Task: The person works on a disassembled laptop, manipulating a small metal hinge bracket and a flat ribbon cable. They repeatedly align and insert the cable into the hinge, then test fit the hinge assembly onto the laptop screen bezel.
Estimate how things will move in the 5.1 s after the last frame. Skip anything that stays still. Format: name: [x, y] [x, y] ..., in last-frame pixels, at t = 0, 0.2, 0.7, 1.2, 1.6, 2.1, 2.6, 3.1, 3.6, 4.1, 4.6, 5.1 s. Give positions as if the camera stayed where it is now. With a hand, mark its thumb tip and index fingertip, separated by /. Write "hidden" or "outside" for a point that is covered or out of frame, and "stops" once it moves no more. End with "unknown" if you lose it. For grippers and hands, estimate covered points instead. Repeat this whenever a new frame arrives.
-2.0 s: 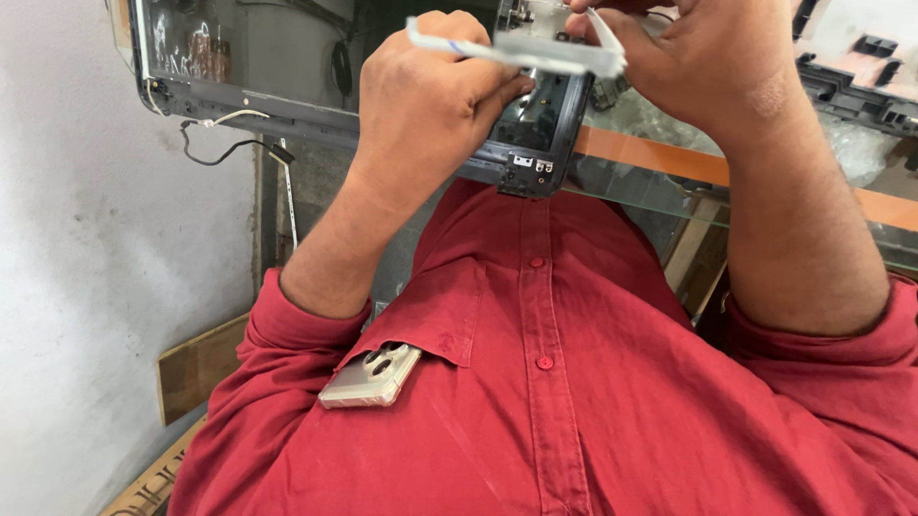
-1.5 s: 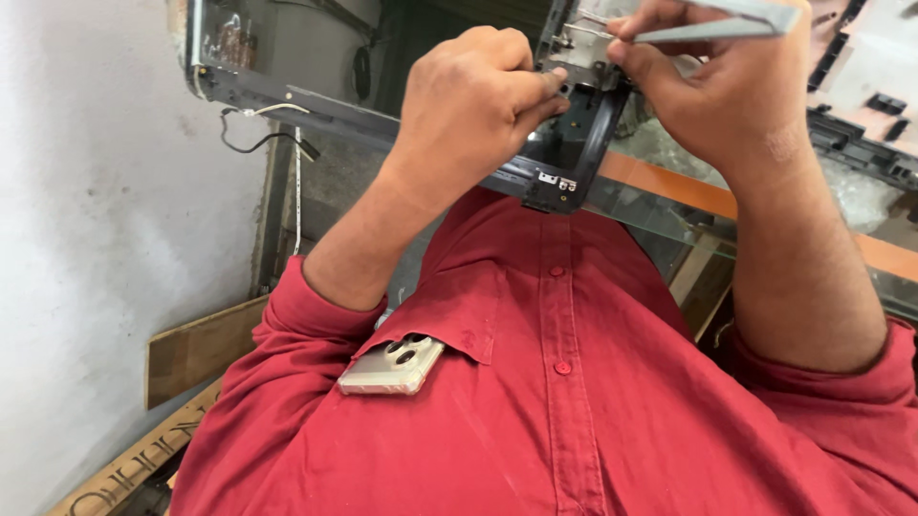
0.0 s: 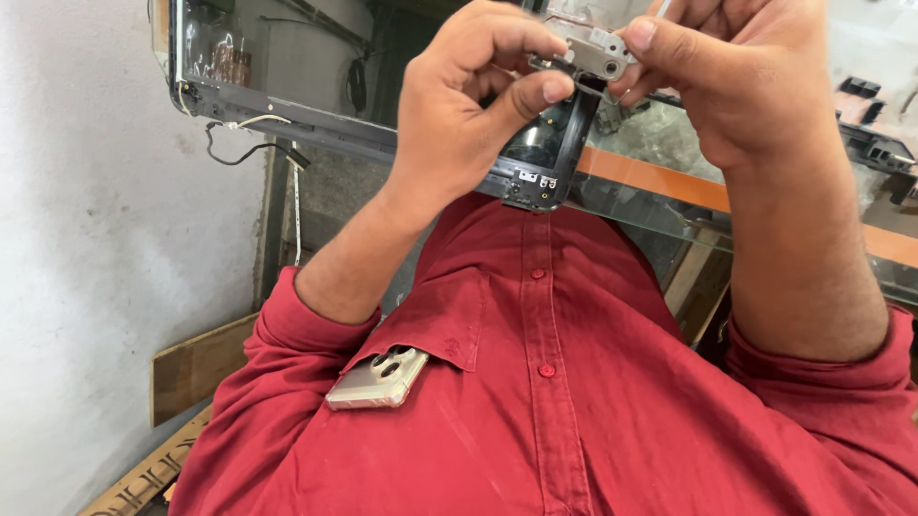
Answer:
metal hinge bracket with long arm: [588, 54] [597, 65] [590, 66] [599, 80] [597, 84] [588, 91] [590, 101] [588, 99] [588, 109] [655, 86] [251, 84] [345, 11]
laptop base chassis: [858, 64] [858, 64] [858, 64] [858, 64] [858, 64] [858, 64] [858, 64] [858, 64] [858, 64] [858, 64] [858, 64] [819, 5]
left hand: [563, 88]/[558, 55] [560, 69]/[572, 59] [565, 44]/[569, 46] [556, 111]/[575, 109] [552, 120]/[561, 112] [551, 84]/[556, 84] [546, 116]/[560, 100] [552, 137]/[563, 116] [553, 111]/[565, 75] [626, 116]/[626, 57] [223, 47]/[238, 52] [303, 17]/[307, 17]
right hand: [640, 30]/[651, 21] [632, 30]/[645, 27] [644, 7]/[627, 36] [681, 4]/[662, 46] [687, 22]/[661, 37] [650, 65]/[637, 78] [647, 54]/[644, 60] [642, 41]/[643, 55] [621, 97]/[637, 82] [710, 41]/[698, 5] [773, 165]/[807, 120] [762, 138]/[766, 110]

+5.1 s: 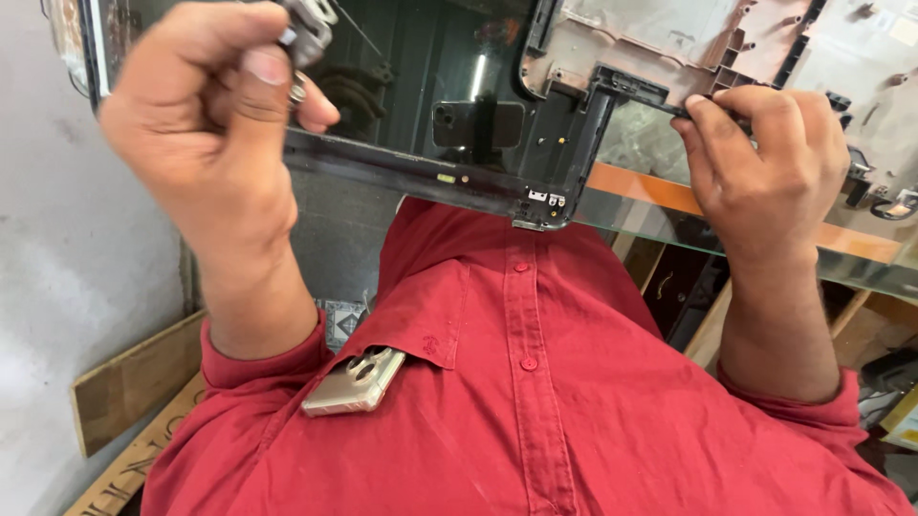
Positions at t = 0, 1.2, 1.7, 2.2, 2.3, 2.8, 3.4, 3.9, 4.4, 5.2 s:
metal hinge bracket with long arm: [307, 29] [404, 78] [426, 87] [520, 105] [586, 137] [714, 198] [686, 159] [697, 152] [709, 147] [731, 137]
laptop base chassis: [760, 50] hidden hidden outside outside outside outside outside hidden hidden
left hand: [270, 45]/[271, 42] [381, 89]/[383, 84] [404, 102]/[405, 95] [517, 120]/[527, 88] [581, 149]/[600, 120] [681, 262]/[716, 219] [604, 175]/[652, 171] [500, 112]/[513, 102] [584, 203]/[579, 167] [579, 204]/[595, 193]

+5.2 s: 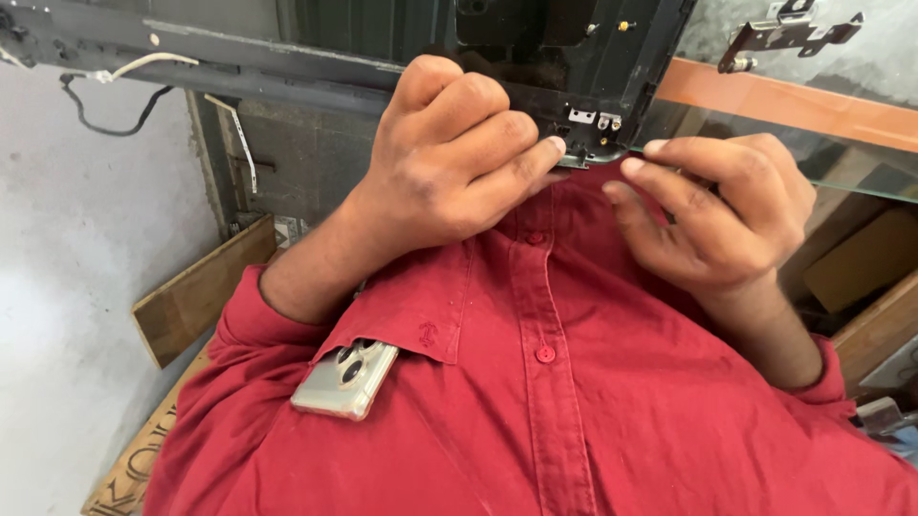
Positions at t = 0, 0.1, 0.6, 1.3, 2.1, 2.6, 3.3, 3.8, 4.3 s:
left hand: [534, 153]/[550, 141] [536, 154]/[552, 142] [548, 163]/[550, 160] [532, 152]/[543, 142] [533, 139]/[545, 116] [550, 132]/[509, 96] outside outside outside
right hand: [615, 173]/[634, 166] [607, 173]/[625, 163] [593, 169]/[606, 166] [591, 158]/[603, 155] [599, 139]/[600, 131] [627, 153]/[666, 140] [685, 99]/[714, 83] [652, 101]/[681, 88] [647, 96]/[670, 95]

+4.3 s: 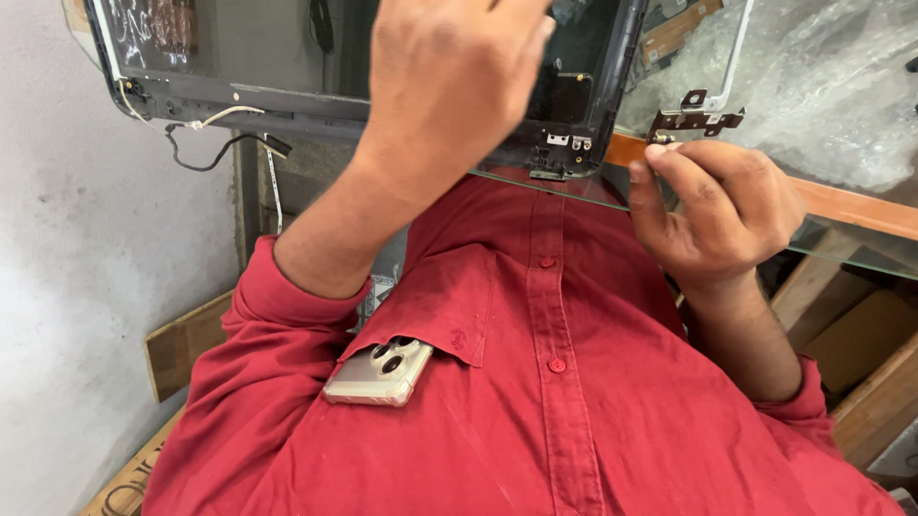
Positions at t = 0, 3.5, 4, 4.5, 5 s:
left hand: [534, 25]/[529, 8] [502, 76]/[528, 73] [535, 159]/[551, 131] [565, 168]/[544, 155] [568, 179]/[547, 157]
right hand: [640, 151]/[657, 150] [651, 159]/[665, 158] [680, 156]/[688, 162] [656, 153]/[666, 153] [790, 172]/[828, 153]

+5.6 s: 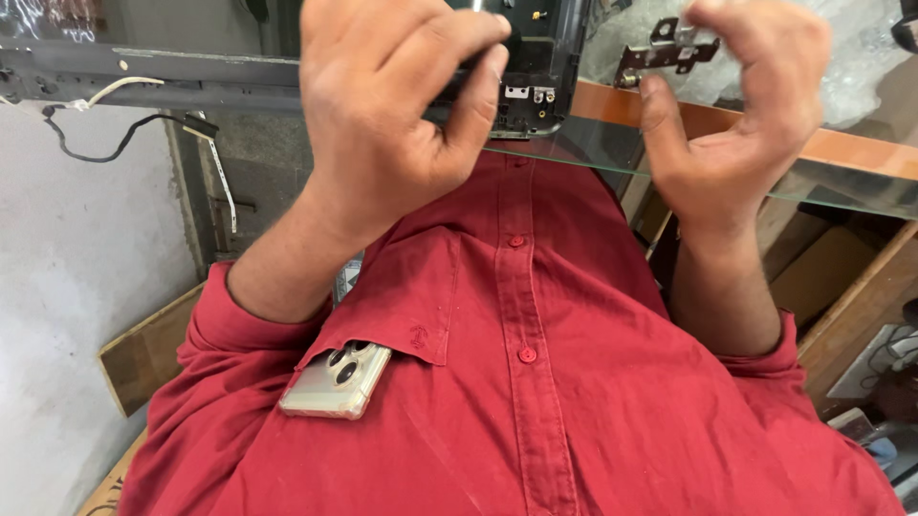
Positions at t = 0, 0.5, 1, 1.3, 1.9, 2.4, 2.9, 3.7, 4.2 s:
metal hinge bracket with long arm: [666, 56] [646, 120] [538, 229] [528, 237] [534, 215] [494, 117] [480, 65] [483, 84] [474, 80]
left hand: [473, 66]/[489, 43] [506, 144]/[498, 136] [532, 211]/[533, 221] [538, 202]/[536, 220] [524, 197]/[534, 188] [439, 134]/[469, 95] [458, 100]/[459, 50] [449, 112]/[454, 59] [470, 122]/[438, 65]
right hand: [663, 77]/[709, 24] [641, 127]/[698, 91] [544, 236]/[550, 256] [540, 276]/[540, 288] [546, 244]/[544, 247] [526, 167]/[511, 158] [510, 119]/[490, 109] [515, 115]/[525, 105] [494, 123]/[518, 109]

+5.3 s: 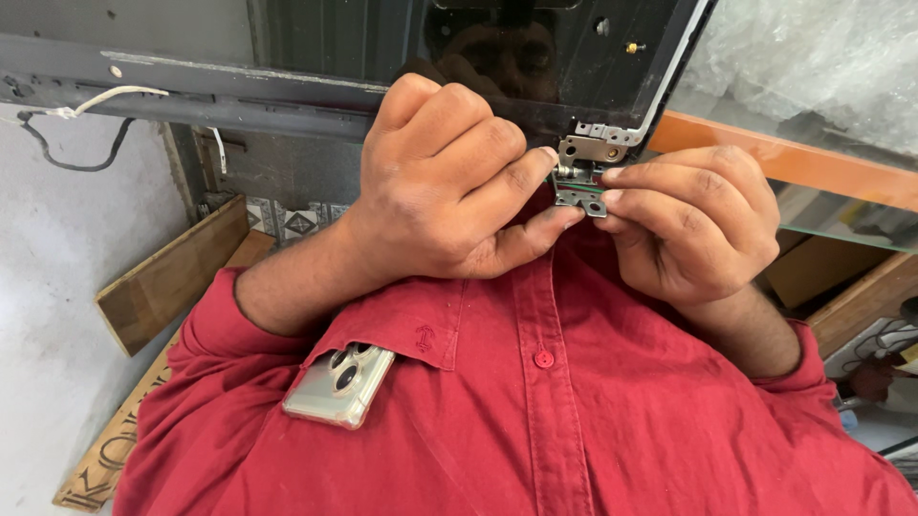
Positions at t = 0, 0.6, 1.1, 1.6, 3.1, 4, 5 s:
right hand: [586, 201]/[618, 189] [595, 190]/[620, 184] [593, 193]/[617, 187] [595, 195]/[619, 189] [608, 193]/[632, 194] [604, 197]/[629, 196] [598, 203]/[628, 206]

